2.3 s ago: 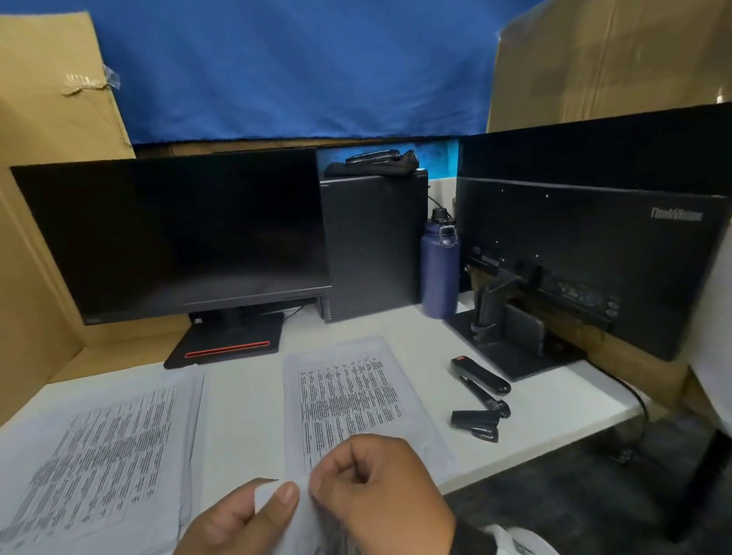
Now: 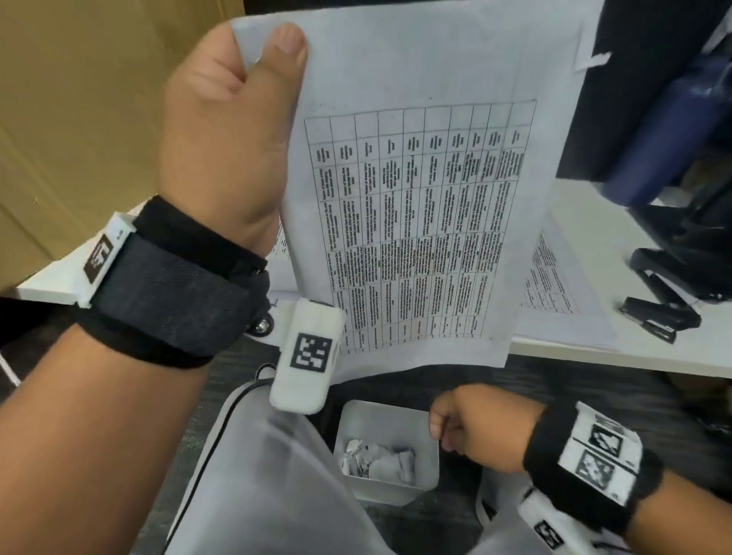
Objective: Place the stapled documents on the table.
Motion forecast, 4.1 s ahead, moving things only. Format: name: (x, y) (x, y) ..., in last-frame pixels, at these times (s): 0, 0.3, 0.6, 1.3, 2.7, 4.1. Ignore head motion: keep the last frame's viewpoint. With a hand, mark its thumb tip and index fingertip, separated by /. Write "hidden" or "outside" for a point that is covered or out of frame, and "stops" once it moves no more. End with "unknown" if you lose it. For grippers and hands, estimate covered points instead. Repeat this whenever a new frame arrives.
printed document set with torn edge: (417, 200) (452, 239) (478, 290) (555, 165) (541, 130) (521, 144)
left hand: (284, 25)/(299, 39) (351, 86)/(373, 92) (360, 131)/(388, 144) (475, 193)/(460, 176) (400, 122)/(424, 139) (391, 174)/(415, 153)
right hand: (446, 436)/(437, 445) (602, 252)/(608, 189) (551, 290)/(547, 271) (605, 212)/(618, 170) (658, 135)/(685, 7) (571, 168)/(587, 136)

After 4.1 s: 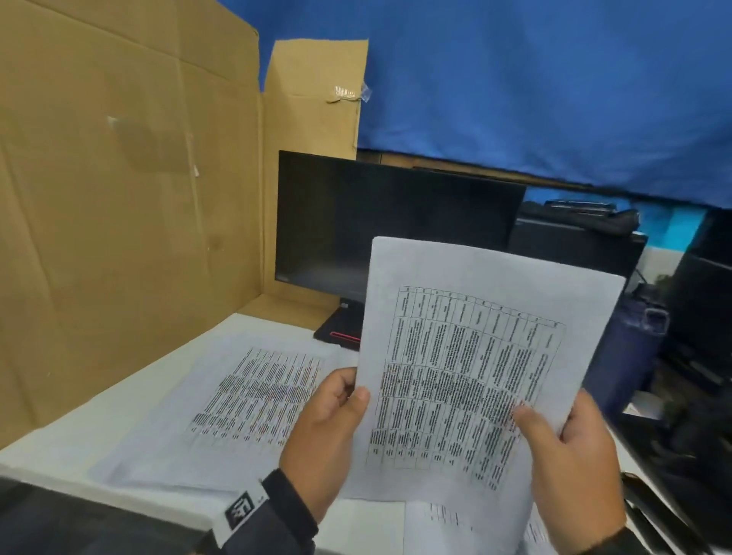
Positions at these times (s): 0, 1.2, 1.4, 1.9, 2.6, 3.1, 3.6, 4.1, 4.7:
printed document set with torn edge: (469, 383) (483, 395) (482, 396) (492, 401) (496, 467) (654, 530) outside outside (574, 480)
black stapler with orange mark: (658, 513) (658, 513) (658, 513) (658, 513) (671, 511) outside outside outside (717, 542)
left hand: (361, 391)/(381, 379) (384, 410)/(389, 413) (387, 414)/(393, 416) (386, 418)/(390, 422) (374, 437)/(355, 459) (434, 483)/(414, 495) (458, 507)/(438, 527) (470, 535)/(458, 541) (424, 474)/(436, 462)
right hand: (515, 408)/(521, 385) (531, 396)/(528, 365) (533, 400)/(527, 370) (542, 403)/(529, 384) (686, 509)/(681, 524) outside outside/(708, 421) outside/(680, 451) (677, 509)/(684, 526)

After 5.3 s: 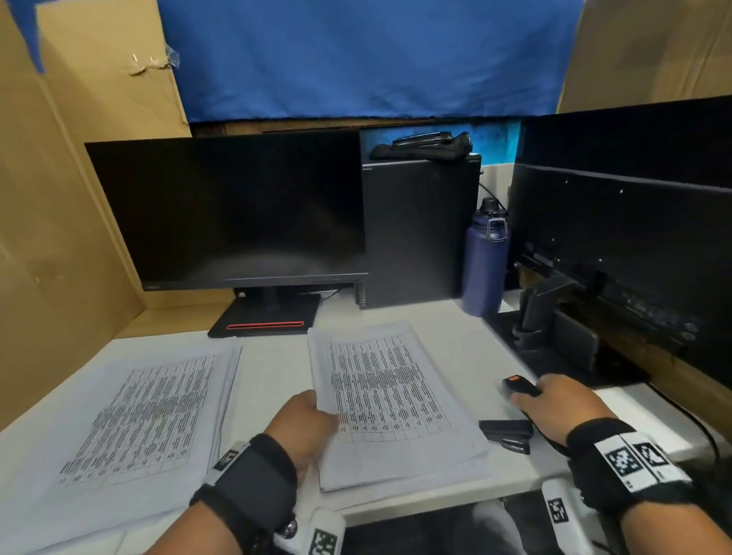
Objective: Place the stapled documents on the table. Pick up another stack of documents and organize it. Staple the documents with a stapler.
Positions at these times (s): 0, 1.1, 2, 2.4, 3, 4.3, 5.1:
printed document set with torn edge: (387, 395) (343, 397) stops
printed document set with tables: (137, 423) (151, 429) (153, 369) (210, 389) (265, 387) (289, 518) (289, 549)
black stapler with orange mark: (532, 400) hidden (517, 419) stops
small black staple remover: (507, 434) hidden hidden hidden hidden (492, 409) (282, 479)
left hand: (334, 427)/(337, 421) (79, 469)/(61, 468) (63, 394)/(43, 397) (76, 413)/(106, 402) (125, 370)/(143, 363) (226, 416)/(241, 408) (277, 438)/(293, 447)
right hand: (508, 386)/(530, 406) (421, 421)/(430, 408) (249, 418)/(281, 376) (269, 371)/(255, 366) (318, 382)/(311, 360) (496, 415)/(498, 411) (289, 508)/(303, 474)

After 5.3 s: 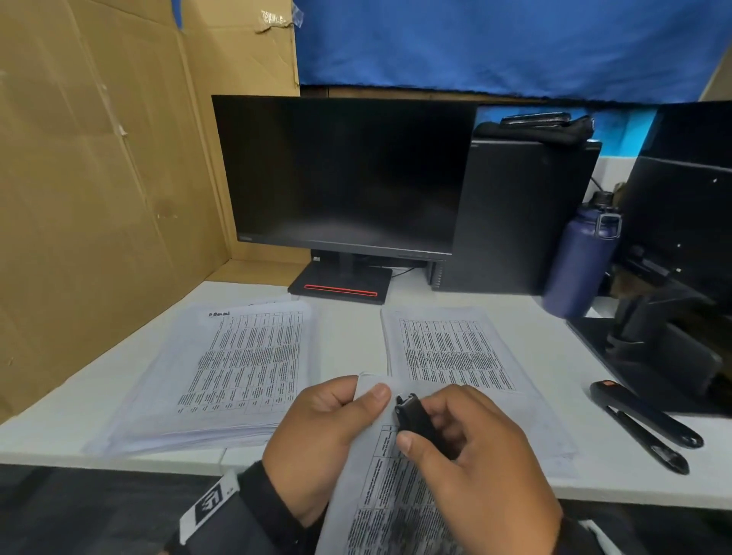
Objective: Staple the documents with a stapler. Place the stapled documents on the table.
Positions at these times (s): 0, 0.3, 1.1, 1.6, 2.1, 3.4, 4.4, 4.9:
printed document set with tables: (383, 498) (389, 508) (403, 505) (424, 528) (420, 520) (433, 526) (419, 487) (412, 481)
small black staple remover: (419, 422) (422, 428) (434, 421) (433, 426) (422, 421) (427, 423) (591, 424) (600, 432)
left hand: (393, 390)/(400, 398) (401, 398)/(404, 419) (392, 399)/(409, 406) (396, 398)/(416, 406) (394, 400)/(413, 405) (392, 400)/(412, 397) (354, 374)/(372, 381) (377, 391)/(395, 399)
right hand: (398, 451)/(414, 435) (401, 451)/(413, 420) (417, 437)/(428, 432) (413, 438)/(425, 431) (407, 444)/(419, 421) (429, 414)/(419, 407) (575, 394)/(594, 401) (454, 413)/(458, 416)

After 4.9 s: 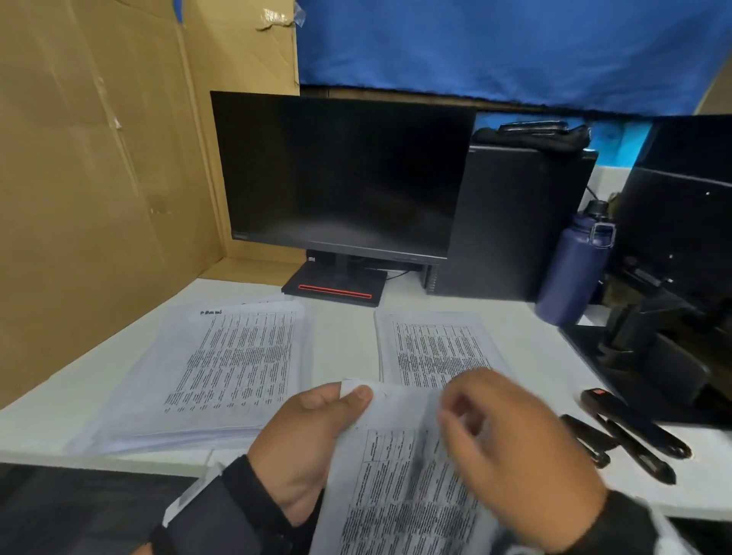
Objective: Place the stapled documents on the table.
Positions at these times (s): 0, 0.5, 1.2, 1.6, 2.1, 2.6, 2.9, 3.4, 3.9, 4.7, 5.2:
printed document set with tables: (400, 486) (390, 530) (369, 450) (310, 348) (319, 372) (399, 430) (445, 386) (440, 337) (446, 297) (436, 326) (442, 325)
left hand: (368, 395)/(386, 403) (399, 423)/(413, 430) (313, 334)/(321, 347) (191, 239)/(214, 236) (221, 258)/(243, 255) (307, 315)/(329, 322) (361, 392)/(372, 381) (371, 385)/(371, 350) (345, 309)/(352, 319) (349, 347)/(368, 323) (369, 360)/(372, 332)
right hand: (444, 418)/(448, 422) (419, 438)/(421, 443) (414, 502)/(417, 502) outside outside (443, 418)/(454, 374) (499, 371)/(507, 344) (489, 359)/(514, 314) (510, 336)/(544, 258) (536, 321)/(524, 318) (495, 337)/(502, 321)

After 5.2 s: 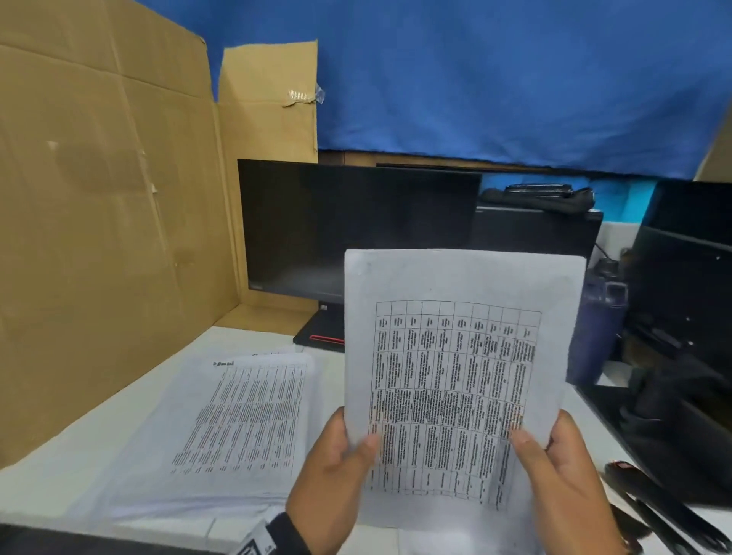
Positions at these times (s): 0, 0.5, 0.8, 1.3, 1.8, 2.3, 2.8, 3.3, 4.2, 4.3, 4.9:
printed document set with tables: (452, 395) (446, 395) (438, 388) (399, 468) (452, 506) (457, 530) outside (443, 468) (475, 451) stops
black stapler with orange mark: (666, 506) (666, 506) (666, 506) (653, 498) (662, 424) (648, 439) (652, 433) (653, 454) (639, 497) (615, 484) (615, 484)
left hand: (378, 428)/(381, 398) (378, 450)/(378, 421) (363, 425)/(378, 427) (326, 457)/(322, 470) (379, 484)/(386, 478) (389, 518)/(395, 516) (406, 532)/(408, 541) (374, 459)/(384, 466) (387, 456)/(389, 456) (328, 437)/(330, 446) (204, 432)/(179, 416)
right hand: (505, 412)/(512, 393) (498, 442)/(493, 418) (499, 433)/(491, 414) (640, 505)/(676, 528) (643, 380)/(626, 387) (705, 399)/(647, 395) (654, 398)/(602, 415) (632, 448)/(643, 436) (606, 464)/(639, 458) (602, 451)/(630, 445) (459, 480)/(472, 443)

